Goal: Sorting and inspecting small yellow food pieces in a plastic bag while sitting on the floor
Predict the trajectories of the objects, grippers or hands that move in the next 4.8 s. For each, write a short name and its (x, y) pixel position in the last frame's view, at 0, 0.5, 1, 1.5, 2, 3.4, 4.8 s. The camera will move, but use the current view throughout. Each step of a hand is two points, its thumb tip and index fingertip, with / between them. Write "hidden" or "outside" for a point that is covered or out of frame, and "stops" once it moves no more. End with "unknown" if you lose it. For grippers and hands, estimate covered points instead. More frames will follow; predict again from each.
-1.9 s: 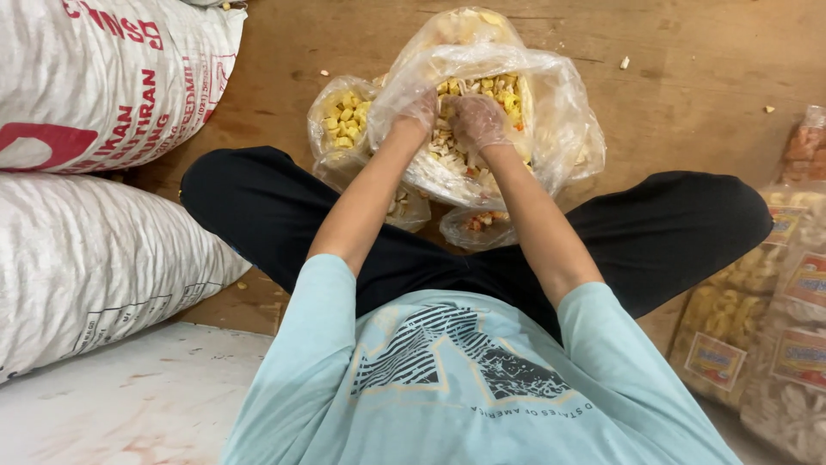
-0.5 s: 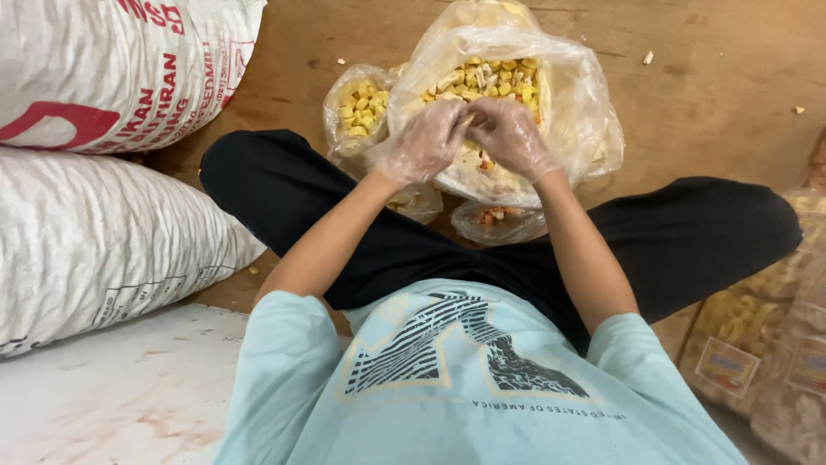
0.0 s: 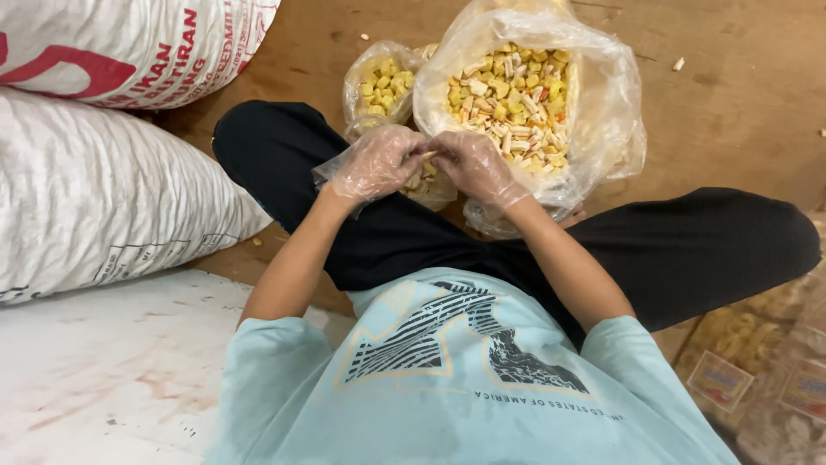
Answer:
left hand: (422, 158)/(421, 156) (412, 161)/(410, 159) (468, 132)/(472, 126) (516, 82)/(509, 92) (495, 100)/(501, 87) (473, 129)/(477, 131) (470, 143)/(469, 135)
right hand: (431, 164)/(426, 149) (420, 165)/(417, 152) (493, 121)/(485, 112) (556, 104)/(552, 95) (554, 101)/(553, 99) (492, 123)/(493, 117) (530, 122)/(529, 110)

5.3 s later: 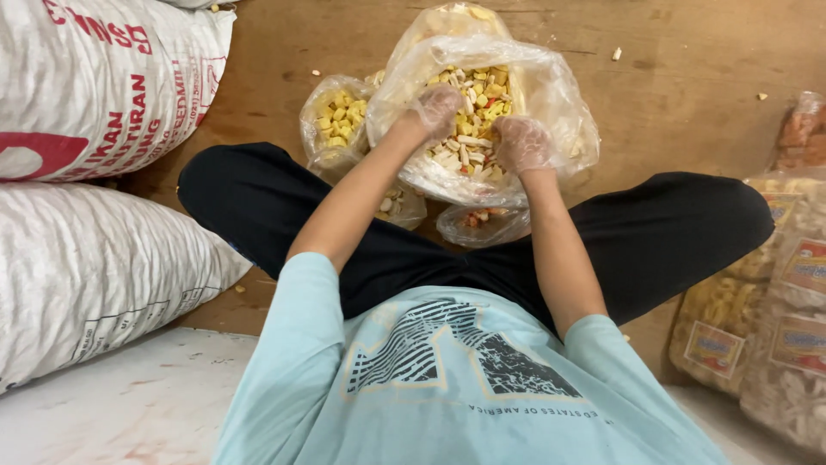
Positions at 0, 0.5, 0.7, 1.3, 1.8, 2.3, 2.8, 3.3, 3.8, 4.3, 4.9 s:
yellow-orange food piece: hidden hidden (486, 127) (482, 93) (479, 97) (475, 98) (477, 101) (482, 101) (438, 129) (367, 177) hidden
left hand: (443, 116)/(449, 118) (457, 139)/(466, 131) (471, 135)/(472, 132) (481, 98)/(484, 100) (476, 91)/(480, 96) (474, 84)/(470, 90) (474, 90)/(473, 86) (475, 99)/(481, 96) (441, 138)/(438, 127) (368, 187)/(363, 177) (405, 166)/(404, 157)
right hand: (504, 140)/(495, 137) (492, 140)/(489, 132) (492, 132)/(487, 121) (492, 108)/(483, 106) (489, 108)/(481, 94) (478, 107)/(480, 106) (484, 113)/(485, 118) (481, 116)/(484, 109) (434, 146)/(435, 133) (373, 192)/(360, 178) (405, 159)/(403, 147)

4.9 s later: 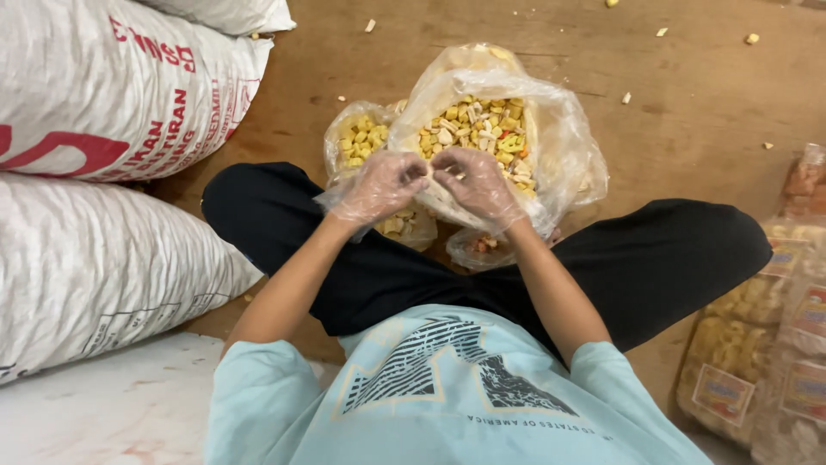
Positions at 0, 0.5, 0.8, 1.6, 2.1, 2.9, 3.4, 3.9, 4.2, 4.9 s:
handful of white stick-shaped food pieces: hidden hidden hidden (473, 181) (477, 177) (489, 138) (480, 133) (496, 134) (490, 146) (498, 162)
left hand: (428, 185)/(427, 176) (471, 176)/(467, 171) (471, 182)/(464, 177) (469, 181)/(471, 174) (474, 175)/(482, 167) (491, 147)/(486, 127) (479, 139)/(480, 124) (492, 142)/(493, 132) (493, 151)/(496, 138) (507, 169)/(511, 156)
right hand: (428, 178)/(427, 167) (490, 177)/(490, 163) (474, 193)/(476, 169) (469, 181)/(476, 165) (483, 178)/(479, 165) (490, 148)/(488, 122) (484, 143)/(486, 122) (495, 142)/(492, 130) (498, 148)/(488, 134) (502, 165)/(499, 155)

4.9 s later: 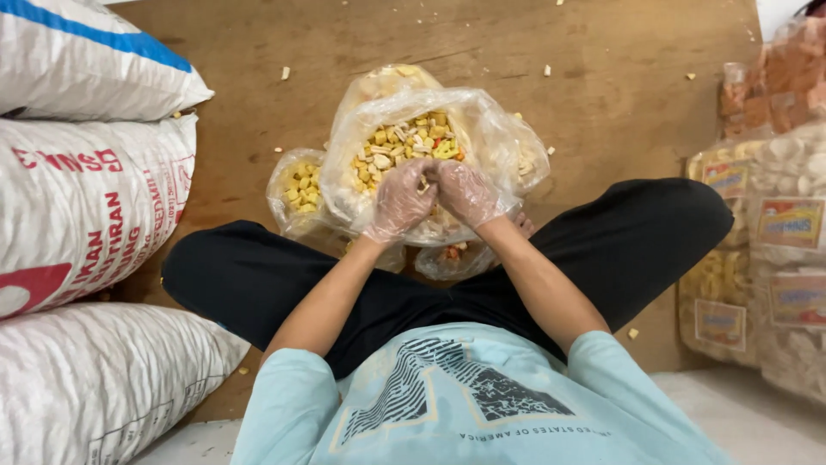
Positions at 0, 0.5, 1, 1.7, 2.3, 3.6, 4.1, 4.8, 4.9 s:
small clear plastic bag of white pieces: (525, 158) (525, 158) (525, 158) (531, 159) (510, 160) (543, 145) (538, 147) stops
handful of white stick-shaped food pieces: (429, 180) (502, 146) hidden hidden hidden hidden hidden hidden hidden
left hand: (438, 184)/(438, 171) (498, 151)/(493, 145) (538, 123)/(543, 115) (541, 88)/(553, 76) (508, 129)/(498, 130) (499, 94)/(496, 106) (508, 70)/(505, 79) (526, 178)/(522, 174) (531, 184)/(528, 177)
right hand: (434, 180)/(429, 172) (507, 152)/(506, 141) (560, 130)/(567, 112) (548, 138)/(547, 157) (542, 165)/(546, 163) (594, 140)/(595, 135) (579, 157)/(589, 149) (562, 133)/(568, 138) (576, 131)/(577, 137)

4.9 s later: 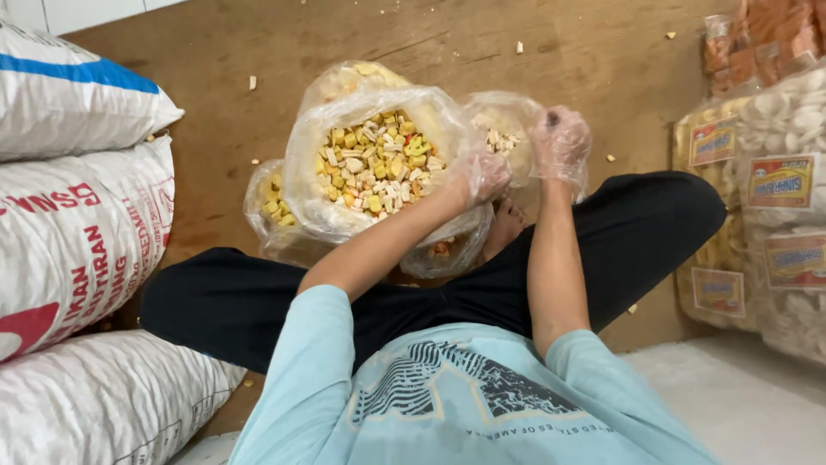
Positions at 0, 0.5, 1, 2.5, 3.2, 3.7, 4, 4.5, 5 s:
small red food piece: hidden hidden hidden hidden (392, 186) (379, 215) (406, 238) (427, 260) hidden
small orange food piece: hidden hidden hidden hidden (387, 186) (392, 199) (423, 227) (444, 248) hidden
left hand: (502, 171)/(499, 164) (485, 197)/(480, 189) (377, 185)/(383, 178) (395, 152)/(394, 154) (393, 199)/(392, 196) (384, 220)/(379, 211) (407, 244)/(402, 239) (429, 262)/(423, 256) (396, 211)/(396, 206)
right hand: (542, 112)/(544, 118) (531, 106)/(550, 102) (410, 162)/(401, 158) (420, 162)/(422, 157) (389, 191)/(385, 173) (397, 202)/(391, 184) (427, 229)/(417, 214) (453, 250)/(442, 235) (420, 200)/(417, 189)

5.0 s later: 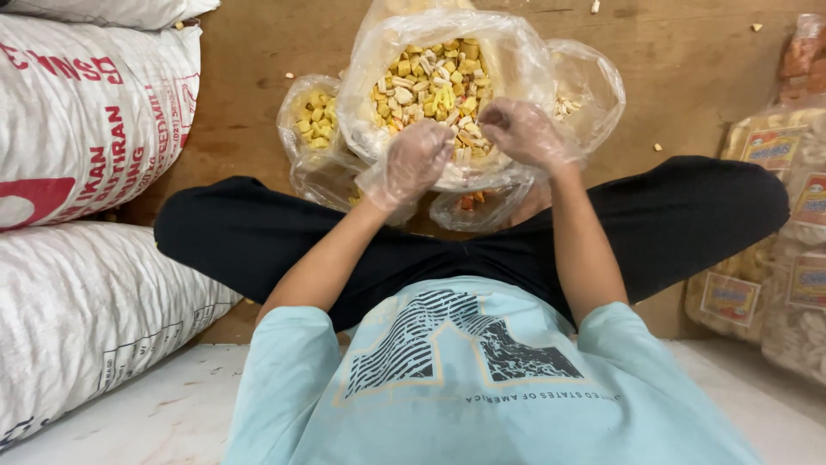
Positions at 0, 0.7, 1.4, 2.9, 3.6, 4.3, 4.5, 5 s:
small orange-and-white food piece: hidden hidden hidden (471, 143) (484, 203) hidden hidden hidden
left hand: (451, 147)/(453, 141) (433, 129)/(437, 116) (428, 128)/(426, 120) (469, 150)/(465, 148) (477, 199)/(469, 195) (424, 117)/(421, 120) (418, 113)/(416, 114) (415, 130)/(413, 114)
right hand: (481, 139)/(480, 127) (459, 125)/(450, 114) (452, 126)/(449, 115) (475, 149)/(478, 140) (489, 203)/(496, 192) (443, 153)/(445, 142) stops

